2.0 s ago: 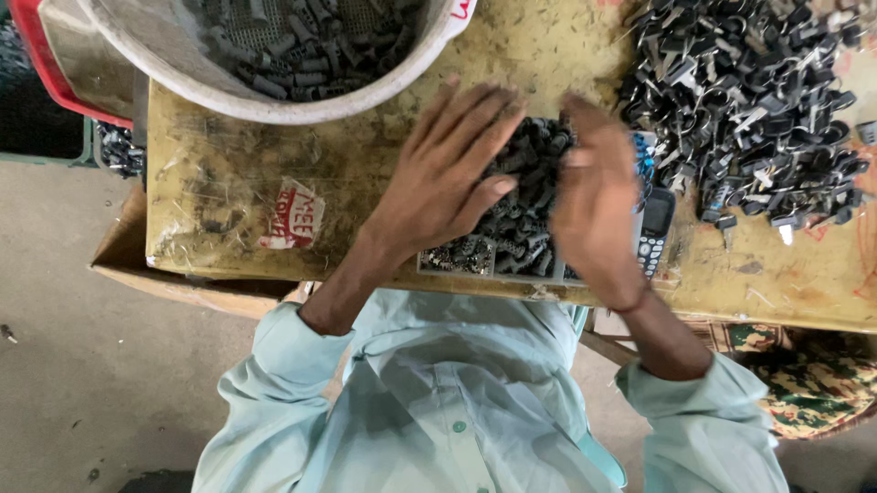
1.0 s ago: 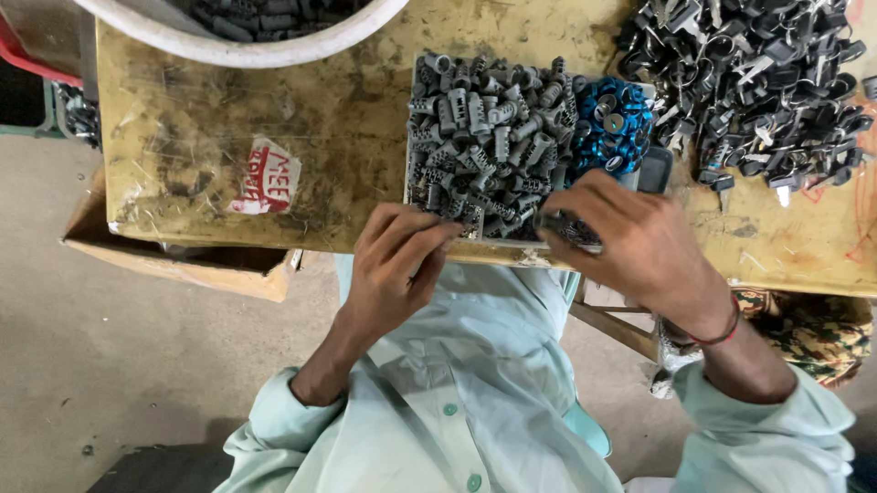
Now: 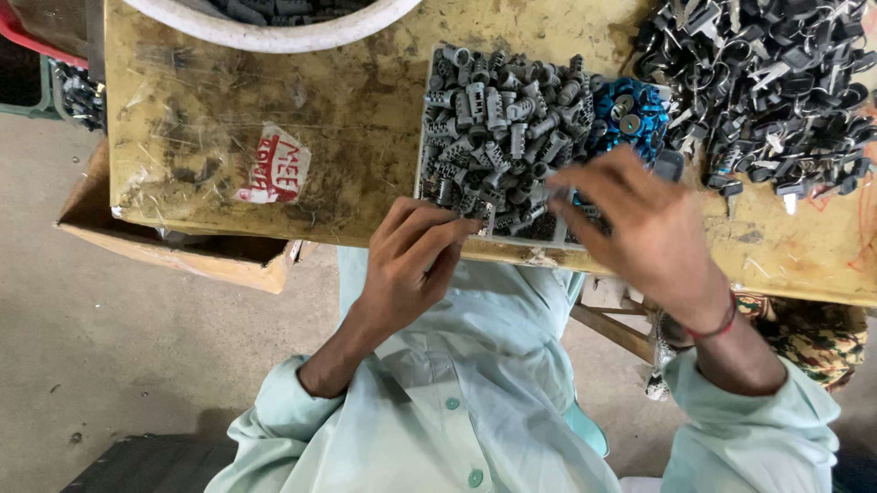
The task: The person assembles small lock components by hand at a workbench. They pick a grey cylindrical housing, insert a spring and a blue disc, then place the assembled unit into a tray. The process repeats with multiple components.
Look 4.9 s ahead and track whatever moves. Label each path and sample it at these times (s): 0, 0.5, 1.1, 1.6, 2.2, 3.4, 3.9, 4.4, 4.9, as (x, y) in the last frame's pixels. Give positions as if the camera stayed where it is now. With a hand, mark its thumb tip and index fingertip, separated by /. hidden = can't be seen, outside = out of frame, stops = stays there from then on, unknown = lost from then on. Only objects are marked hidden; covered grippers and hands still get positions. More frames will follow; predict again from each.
left hand: (456, 236)/(474, 221) (471, 236)/(488, 221) (464, 241)/(480, 221) (471, 245)/(487, 231) (470, 246)/(487, 231) (472, 240)/(487, 225) (479, 244)/(495, 229) (481, 251)/(499, 236) (467, 250)/(481, 232)
right hand: (547, 209)/(548, 181) (568, 231)/(570, 216) (529, 241)/(517, 224) (537, 241)/(524, 223) (571, 185)/(583, 171) (550, 182)/(559, 159) (548, 235)/(564, 217) (564, 180)/(577, 157) (588, 225)/(602, 218)

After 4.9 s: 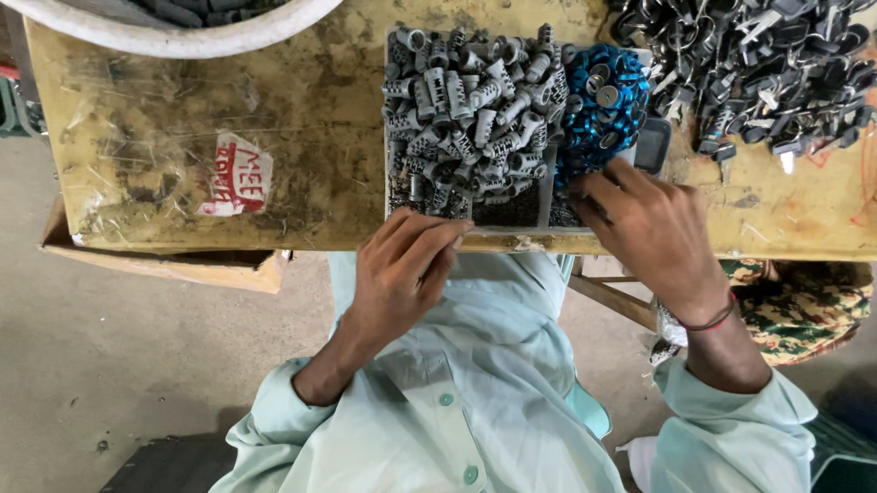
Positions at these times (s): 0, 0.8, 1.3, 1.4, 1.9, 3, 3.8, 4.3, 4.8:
tiny metal shutter plate: hidden hidden hidden hidden hidden (419, 214) (522, 239) (508, 252) (496, 250)
left hand: (453, 242)/(464, 223) (447, 245)/(462, 225) (437, 243)/(445, 222) (421, 235)/(425, 214) (416, 230)/(417, 212) (417, 225)/(408, 217) (506, 247)/(514, 228) (491, 256)/(499, 241) (488, 256)/(490, 242)
right hand: (578, 203)/(592, 194) (581, 208)/(591, 190) (549, 154)/(560, 124) (547, 178)/(554, 164) (543, 231)/(519, 205) (553, 208)/(559, 202) (532, 232)/(509, 238) (523, 249)/(529, 246) (592, 222)/(594, 211)

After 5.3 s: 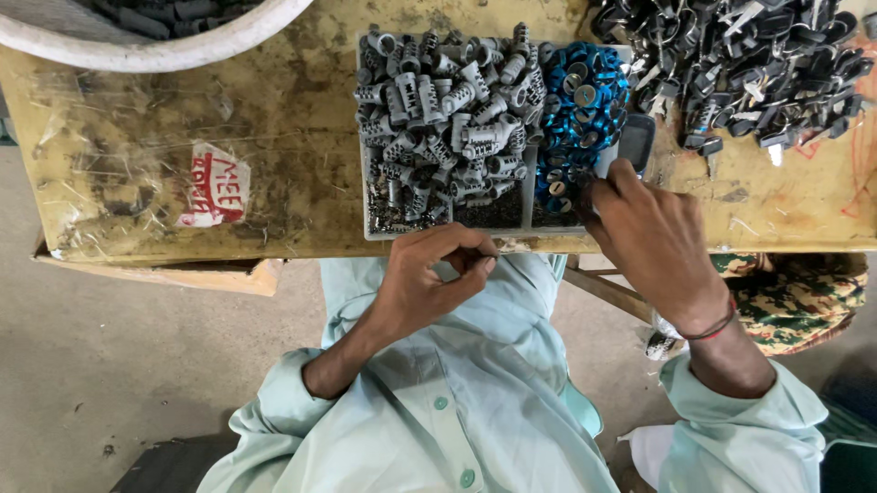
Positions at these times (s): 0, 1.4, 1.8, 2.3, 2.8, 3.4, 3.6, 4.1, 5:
tiny metal shutter plate: (493, 256) (500, 267) (498, 266) (495, 266) (497, 265) (502, 262) (507, 254) (504, 255) (513, 303)
left hand: (488, 263)/(489, 251) (493, 273)/(494, 260) (493, 272)/(494, 259) (490, 272)/(491, 259) (491, 271)/(492, 258) (495, 270)/(496, 259) (499, 264)/(501, 251) (491, 260)/(501, 249) (504, 310)/(508, 304)
right hand: (594, 221)/(600, 197) (565, 211)/(554, 197) (595, 178)/(599, 164) (579, 204)/(575, 189) (580, 200)/(587, 190) (592, 211)/(604, 194) (564, 217)/(569, 211) (516, 261)/(523, 256) (522, 197)/(526, 180)

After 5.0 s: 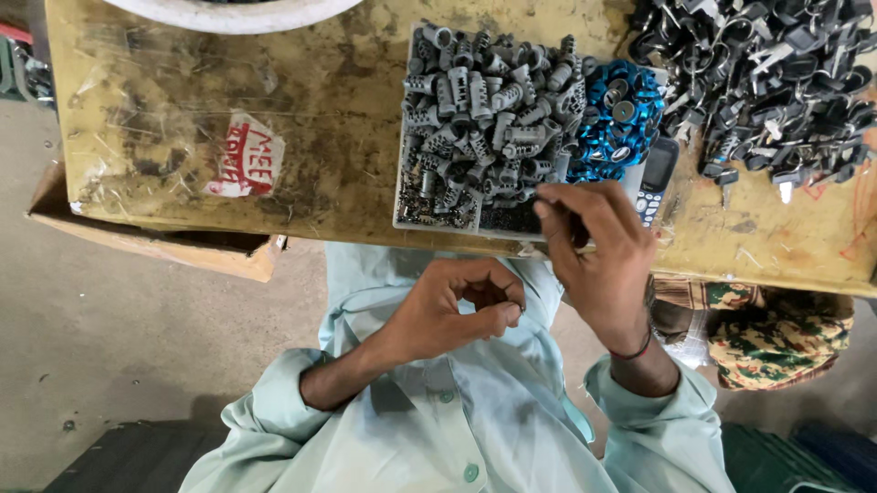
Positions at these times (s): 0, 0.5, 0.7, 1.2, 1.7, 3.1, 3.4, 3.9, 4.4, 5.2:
grey cylindrical lock housing: hidden (540, 182) (528, 260) (524, 267) (506, 260) hidden hidden (526, 258) (537, 267) hidden
blue disc cap: hidden hidden hidden hidden hidden (581, 189) (570, 215) (551, 259) (547, 269) (531, 284)
tiny metal shutter plate: (521, 308) (515, 292) (520, 291) (510, 267) hidden hidden hidden hidden hidden hidden
left hand: (511, 313)/(515, 308) (506, 300)/(510, 286) (508, 291)/(511, 283) (504, 273)/(501, 269) (503, 272)/(491, 275) (515, 296)/(522, 284) (514, 290)/(515, 282) (495, 284)/(520, 269) (504, 304)/(520, 289) (524, 298)/(537, 269)
right hand: (541, 205)/(548, 188) (553, 195)/(572, 187) (534, 279)/(547, 260) (530, 266)/(525, 245) (535, 278)/(517, 259) (584, 195)/(596, 187) (603, 196)/(618, 190) (553, 276)/(557, 237) (560, 268)/(557, 259) (716, 198)/(741, 182)

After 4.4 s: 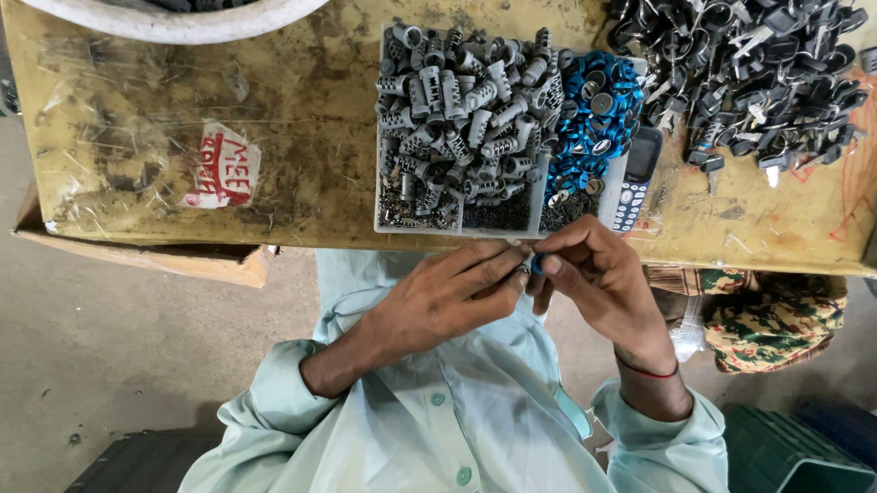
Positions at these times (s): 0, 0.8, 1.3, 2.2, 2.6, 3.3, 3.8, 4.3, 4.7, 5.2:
blue disc cap: (537, 264) (521, 281) (531, 273) hidden hidden hidden hidden hidden hidden hidden
black-headed key: (713, 166) (713, 166) (581, 261) hidden hidden hidden hidden hidden hidden hidden
left hand: (496, 301)/(511, 286) (515, 295)/(526, 266) (518, 280)/(525, 253) (473, 291)/(480, 276) (375, 227)/(380, 208) (358, 238)/(379, 207) (402, 218)/(391, 215) (399, 222)/(406, 209) (393, 208)/(389, 201) (394, 214)/(391, 210)
right hand: (551, 262)/(547, 254) (706, 184)/(729, 166) (569, 273)/(612, 267) (747, 234)/(769, 139) (529, 231)/(518, 208) (515, 223)/(523, 211) (535, 216)/(534, 214) (539, 212)/(537, 213) (534, 216)/(530, 216) (535, 220)/(532, 217)

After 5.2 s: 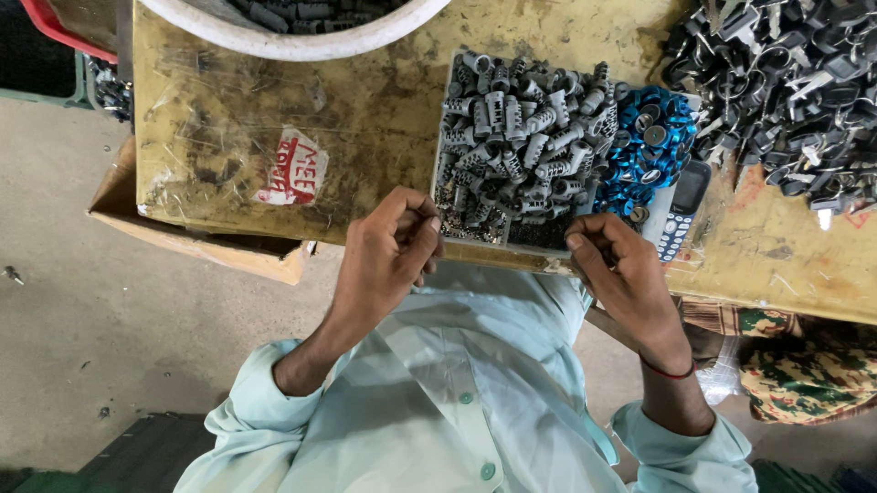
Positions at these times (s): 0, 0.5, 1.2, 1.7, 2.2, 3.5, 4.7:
tiny metal shutter plate: (440, 219) (455, 242) (547, 284) (543, 282) (544, 294) (550, 278) (554, 291)
thin metal pin: (569, 236) (559, 255) (551, 284) (546, 283) hidden hidden hidden
left hand: (437, 223)/(434, 219) (455, 237)/(438, 229) (532, 288)/(543, 270) (532, 291)/(536, 274) (533, 300)/(541, 285) (535, 283)/(544, 272) (541, 293)/(546, 280)
right hand: (572, 242)/(569, 239) (573, 255)/(560, 254) (565, 284)/(545, 281) (555, 290)/(568, 277) (613, 244)/(623, 230) (566, 284)/(566, 281) (570, 293)/(569, 290)

